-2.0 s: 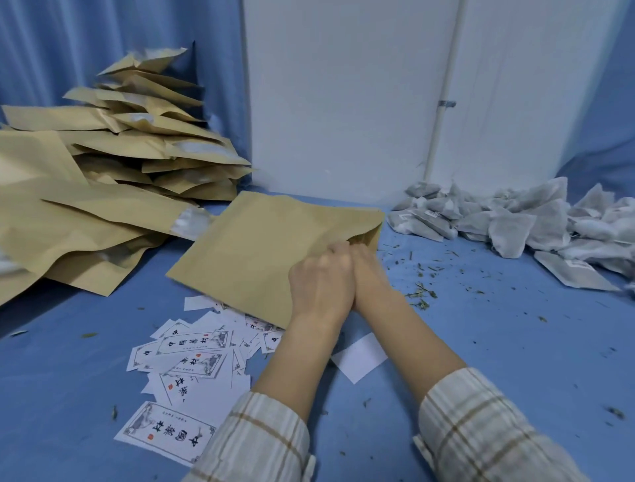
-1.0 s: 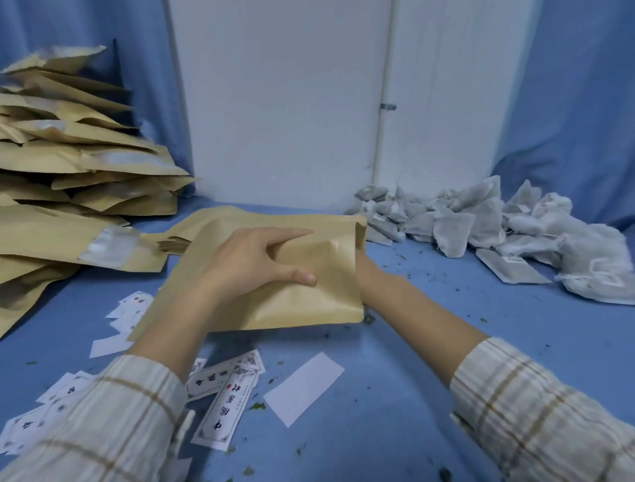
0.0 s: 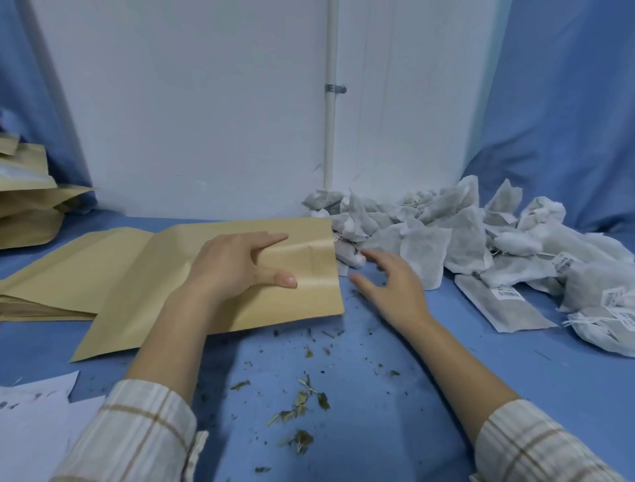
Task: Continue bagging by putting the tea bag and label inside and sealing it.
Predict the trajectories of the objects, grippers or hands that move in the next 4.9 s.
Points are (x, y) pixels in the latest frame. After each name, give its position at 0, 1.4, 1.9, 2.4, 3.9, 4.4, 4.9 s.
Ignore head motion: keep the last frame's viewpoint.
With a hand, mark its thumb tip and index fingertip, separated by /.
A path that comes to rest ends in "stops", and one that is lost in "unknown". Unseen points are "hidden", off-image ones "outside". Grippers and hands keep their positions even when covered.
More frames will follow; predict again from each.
kraft paper pouch with window: (218, 286) (267, 286) (278, 292) (279, 295) (274, 297) (259, 292) (277, 290)
flat white tea bag with tag: (503, 303) (503, 303) (523, 312) (459, 291) hidden hidden hidden
white tea bag: (464, 238) (464, 238) (464, 238) (464, 238) (464, 253) (438, 244) hidden
left hand: (301, 282)/(290, 231) (346, 298)/(341, 243) (368, 314)/(359, 255) (367, 313)/(357, 254) (367, 301)/(351, 246) (347, 285)/(332, 234) (354, 305)/(354, 248)
right hand: (354, 271)/(358, 246) (349, 278)/(338, 267) (444, 294)/(454, 284) (471, 296)/(478, 290) (446, 283)/(458, 270) (462, 260)/(470, 252) (370, 283)/(358, 253)

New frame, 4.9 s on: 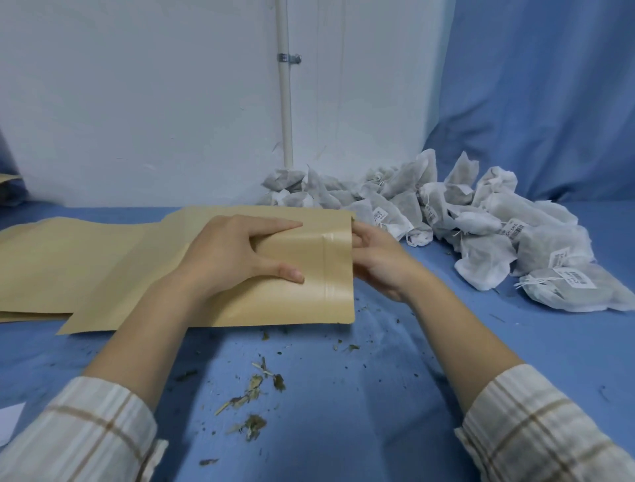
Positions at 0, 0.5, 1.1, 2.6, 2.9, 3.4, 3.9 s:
kraft paper pouch with window: (223, 270) (181, 266) (175, 261) (196, 271) (193, 270) (186, 266) (183, 266)
left hand: (307, 280)/(308, 222) (269, 256)/(260, 205) (262, 252)/(248, 200) (288, 269)/(283, 215) (283, 269)/(282, 220) (274, 254)/(266, 201) (276, 255)/(266, 201)
right hand: (328, 259)/(315, 229) (289, 216)/(282, 222) (293, 225)/(311, 193) (295, 229)/(289, 233) (277, 242)/(268, 246) (323, 226)/(329, 212) (373, 205)/(382, 209)

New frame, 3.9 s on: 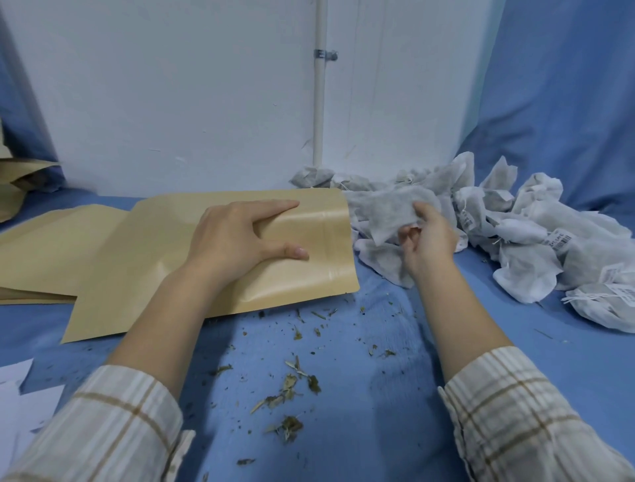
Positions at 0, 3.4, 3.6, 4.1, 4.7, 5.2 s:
left hand: (315, 253)/(303, 197) outside unknown
right hand: (410, 206)/(419, 211) outside outside outside unknown

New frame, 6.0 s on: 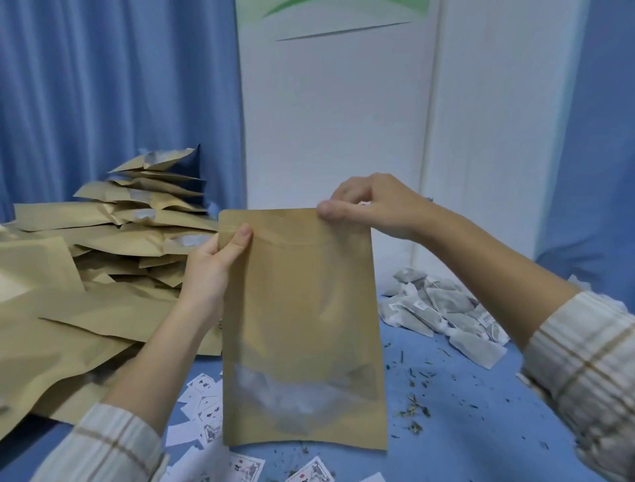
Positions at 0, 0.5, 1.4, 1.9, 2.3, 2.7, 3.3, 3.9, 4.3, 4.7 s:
kraft paper pouch with window: (301, 328) (309, 352) (313, 339) (317, 339) (319, 336) (316, 332) (307, 327) (306, 324) (310, 325) (288, 328)
left hand: (249, 225)/(258, 232) (250, 242)/(253, 263) (258, 238)/(266, 260) (255, 240)/(267, 267) (272, 241)/(274, 261) (266, 241)/(260, 268) (246, 246)/(245, 260) (234, 247)/(236, 256) (281, 320)/(268, 304) (267, 353)/(262, 340)
right hand: (317, 208)/(336, 229) (351, 245)/(375, 246) (277, 253)/(291, 247) (263, 250)/(303, 248) (282, 258)/(318, 248) (309, 256)/(326, 250) (333, 257)/(372, 240) (359, 250)/(377, 249) (370, 248)/(368, 233) (335, 343)/(333, 323)

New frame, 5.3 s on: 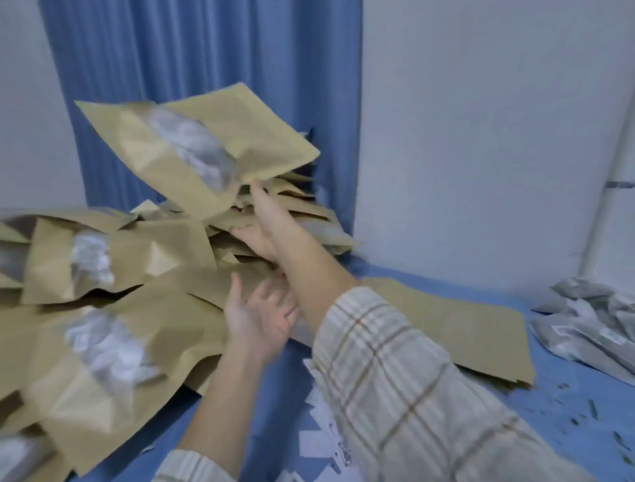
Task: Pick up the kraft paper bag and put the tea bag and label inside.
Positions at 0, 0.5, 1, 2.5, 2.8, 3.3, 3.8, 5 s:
kraft paper pouch with window: (198, 149) (202, 223) (202, 223) (202, 223) (202, 223) (202, 223) (202, 223) hidden
kraft paper pouch with window: (456, 328) (456, 328) (456, 328) (395, 384) (390, 383) (408, 391) (404, 382) (395, 377)
left hand: (241, 271)/(285, 272) (331, 295)/(346, 301) (382, 337)/(380, 342) (522, 468)/(481, 370) (512, 379)/(483, 370) (488, 369)/(490, 403) (475, 367)/(480, 416) (513, 384)/(503, 392)
right hand: (254, 182)/(248, 195) (321, 283)/(315, 290) (398, 349)/(411, 333) (490, 405)/(490, 403) (482, 410)/(482, 401) (479, 405)/(473, 401) (479, 404)/(468, 396) (519, 408)/(499, 387)

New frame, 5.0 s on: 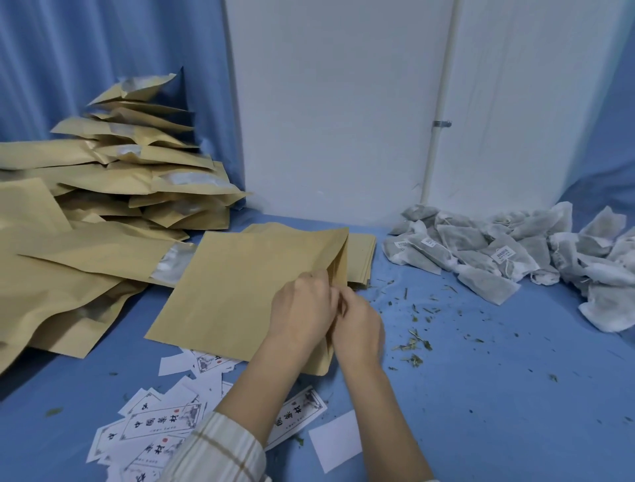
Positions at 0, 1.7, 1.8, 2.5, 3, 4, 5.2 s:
kraft paper pouch with window: (248, 296) (328, 276) (335, 274) (325, 275) (328, 266) (316, 270) (315, 272)
white tea bag: (487, 284) (487, 284) (487, 284) (458, 254) hidden hidden hidden
white tea bag with tag: (435, 250) (435, 250) (435, 250) (435, 250) (435, 250) (438, 230) hidden
left hand: (325, 278)/(319, 286) (380, 288)/(389, 231) (388, 282)/(393, 229) (380, 272)/(385, 227) (373, 269)/(383, 221) (371, 268)/(372, 222) (369, 267)/(371, 223)
right hand: (336, 297)/(326, 286) (407, 264)/(411, 273) (426, 270)/(419, 271) (461, 266)/(477, 247) (393, 245)/(392, 246) (460, 239)/(455, 225) (423, 248)/(417, 244)

